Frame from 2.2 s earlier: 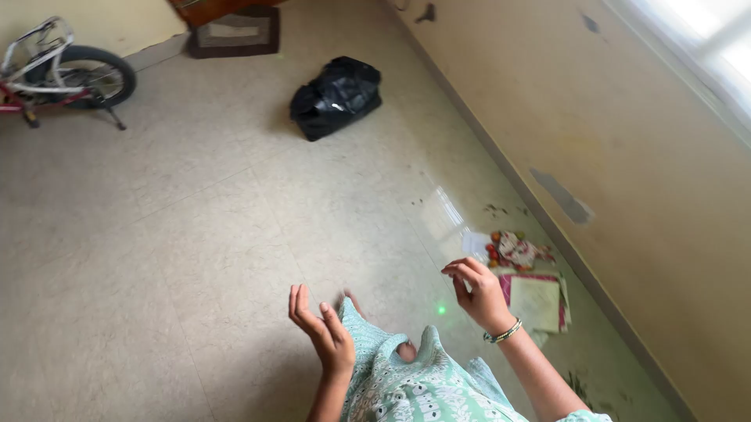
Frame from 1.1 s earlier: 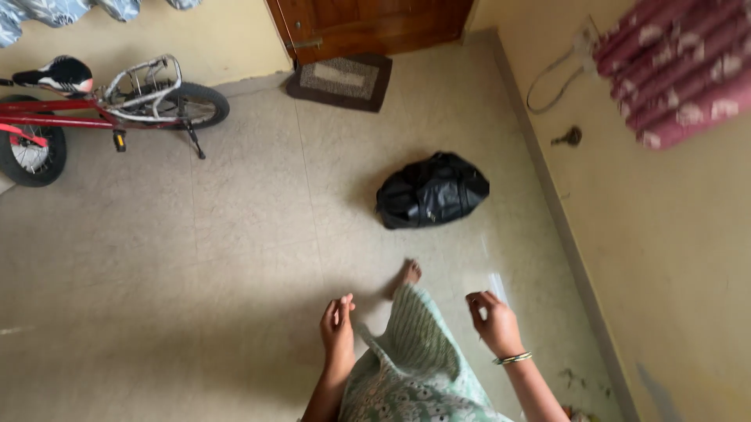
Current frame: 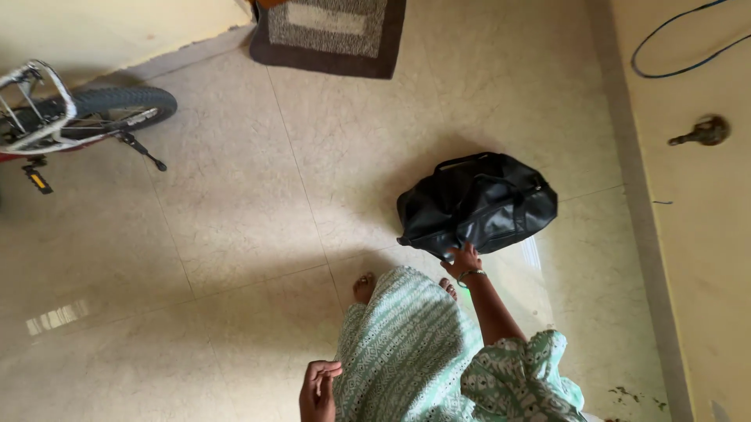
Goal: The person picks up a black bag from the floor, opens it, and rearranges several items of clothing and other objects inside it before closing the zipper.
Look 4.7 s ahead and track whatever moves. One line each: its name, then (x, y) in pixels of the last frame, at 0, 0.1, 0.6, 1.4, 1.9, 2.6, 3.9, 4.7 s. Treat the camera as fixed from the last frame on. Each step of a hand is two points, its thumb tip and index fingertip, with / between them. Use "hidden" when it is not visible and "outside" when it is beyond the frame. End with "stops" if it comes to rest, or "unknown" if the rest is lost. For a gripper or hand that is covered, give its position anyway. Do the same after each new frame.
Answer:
black duffel bag: (476, 206) (475, 203) (474, 205) (453, 299) (427, 313) (362, 358) (435, 352) (459, 380)
left hand: (325, 370)/(334, 365) (316, 359)/(321, 355) (330, 341)/(334, 335) (386, 339)/(378, 353) (446, 418)/(404, 419) outside outside (292, 258)/(301, 248)
right hand: (438, 263)/(445, 247) (433, 258)/(441, 239) (455, 225)/(465, 224) outside outside (558, 336)/(522, 337) outside outside

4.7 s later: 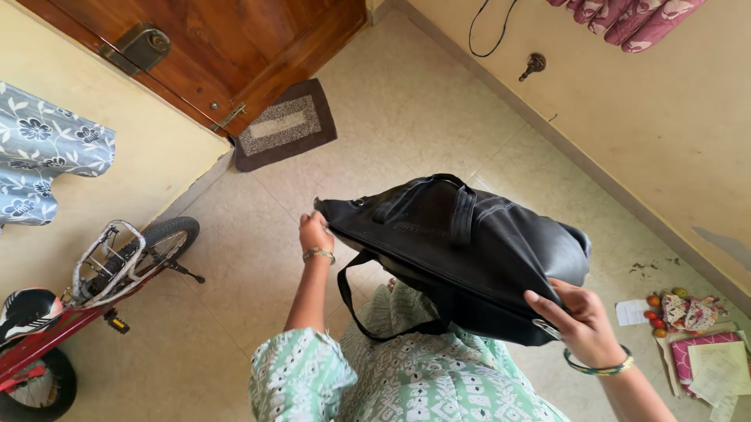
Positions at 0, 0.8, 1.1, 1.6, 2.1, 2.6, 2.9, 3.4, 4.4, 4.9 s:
black duffel bag: (464, 256) (498, 255) (502, 249) (467, 243) (473, 245) (453, 242) (446, 243) (446, 245) (444, 236) (439, 242)
left hand: (324, 229)/(326, 218) (510, 198)/(500, 201) (551, 206)/(533, 211) (497, 153)/(481, 160) (440, 183)/(434, 141) (427, 239)/(399, 222) (407, 246)/(394, 226) (384, 249)/(362, 260) (390, 199)/(389, 223) (382, 217)/(395, 231)
right hand: (532, 300)/(529, 306) (618, 303)/(626, 319) (501, 307)/(538, 262) (478, 351)/(447, 324) (513, 349)/(479, 333) (499, 340)/(466, 326) (500, 337)/(462, 320) (501, 330)/(462, 316) (452, 334)/(427, 308) (455, 344)/(422, 323)

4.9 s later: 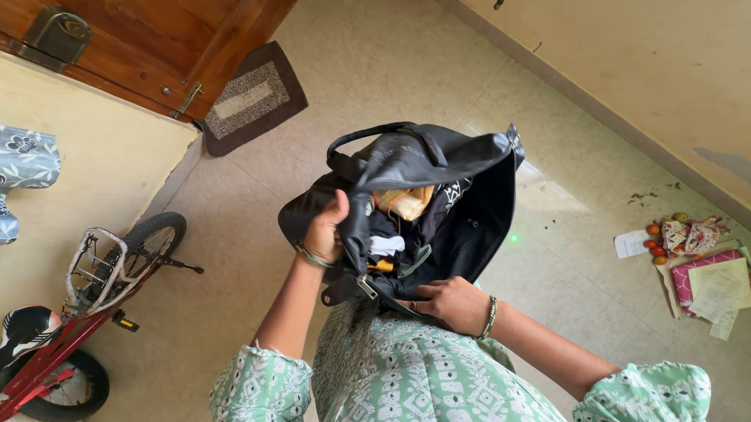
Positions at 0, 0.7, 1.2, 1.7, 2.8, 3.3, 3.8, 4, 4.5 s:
black duffel bag: (405, 211) (424, 215) (414, 212) (413, 207) (424, 215) (536, 197) outside outside outside
black garment with white print: (444, 202) (463, 236) (469, 247) (456, 250) (642, 183) stops
cream white cloth: hidden hidden (473, 212) (461, 218) (648, 43) stops
left hand: (341, 193)/(358, 205) (424, 248)/(424, 244) (401, 214)/(394, 233) (397, 212)/(380, 239) (349, 178)/(339, 205) (483, 109)/(455, 138) outside/(726, 27) outside outside
right hand: (431, 315)/(395, 298) (405, 256)/(400, 255) (484, 238)/(489, 229) (457, 250)/(464, 229) (468, 257)/(469, 253) (568, 254)/(577, 251) outside outside outside

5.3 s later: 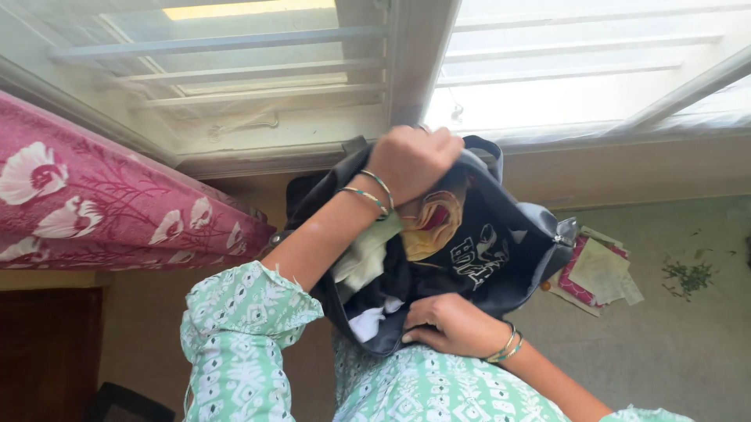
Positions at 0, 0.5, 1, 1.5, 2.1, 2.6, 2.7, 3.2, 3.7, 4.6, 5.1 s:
black duffel bag: (428, 244) (419, 223) (409, 222) (399, 242) (398, 239) (404, 237) (408, 235) (408, 240) (406, 234) (408, 245) (404, 222)
folded yellow cloth with red trim: (432, 219) (432, 219) (432, 219) (425, 215) (392, 220) (416, 207) (428, 212) (410, 233) hidden hidden (398, 246)
black garment with white print: (475, 256) (446, 268) (455, 267) (424, 256) (424, 255) (419, 261) stops
left hand: (444, 152)/(440, 155) (413, 108)/(396, 91) (411, 113)/(412, 95) (402, 273)/(417, 250) (366, 200)/(370, 183) (401, 226)/(408, 194) (424, 243)/(432, 234) (458, 226)/(457, 225) (441, 291)/(448, 286) (447, 241)/(449, 239) (418, 160)/(420, 141)
right hand: (409, 341)/(408, 332) (449, 237)/(456, 198) (396, 327)/(387, 309) (360, 331)/(351, 311) (356, 329)/(346, 301) (475, 200)/(470, 183) (476, 202)/(471, 185) (501, 206)/(488, 193) (500, 193)/(480, 177) (453, 199)/(454, 184) (436, 274)/(430, 260)

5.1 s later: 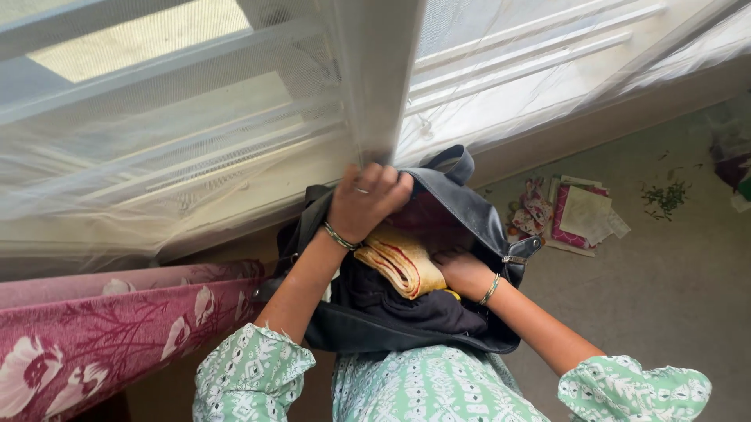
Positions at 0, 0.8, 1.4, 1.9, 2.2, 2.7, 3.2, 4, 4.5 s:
black duffel bag: (405, 258) (372, 292) (388, 269) (377, 275) (376, 275) (376, 272) (376, 284) (388, 273) (387, 276)
folded yellow cloth with red trim: (399, 261) (355, 264) (432, 233) stops
cream white cloth: (310, 311) (310, 311) (337, 294) (368, 279) (386, 265) stops
left hand: (401, 191)/(400, 174) (321, 224)/(309, 223) (307, 337)/(277, 303) (300, 347)/(283, 312) (314, 366)/(299, 324) (316, 363)/(306, 328) (301, 334)/(298, 321) (265, 335)/(268, 335) (267, 328)/(260, 337)
right hand: (442, 277)/(432, 264) (384, 273)/(360, 254) (393, 281)/(362, 290) (410, 274)/(396, 270) (350, 322)/(328, 304) (354, 232)/(344, 218) (345, 301)/(332, 293) (289, 360)/(294, 339) (366, 316)/(378, 312)

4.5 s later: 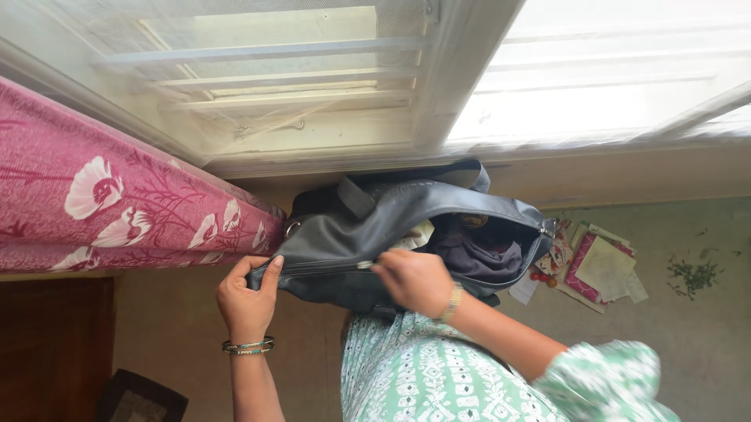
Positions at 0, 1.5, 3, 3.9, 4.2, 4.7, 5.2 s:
black duffel bag: (405, 240) (410, 233) (414, 220) stops
left hand: (280, 255)/(270, 262) (398, 231)/(392, 234) (437, 237)/(435, 219) (436, 217)/(437, 214) (434, 232)/(437, 236) (445, 237)/(444, 240) (455, 250)/(454, 254)
right hand: (376, 270)/(388, 270) (442, 286)/(447, 284) (446, 276)/(455, 272) (430, 274)/(418, 251) (438, 310)/(427, 294) (437, 306)/(429, 291) (424, 274)/(421, 257)

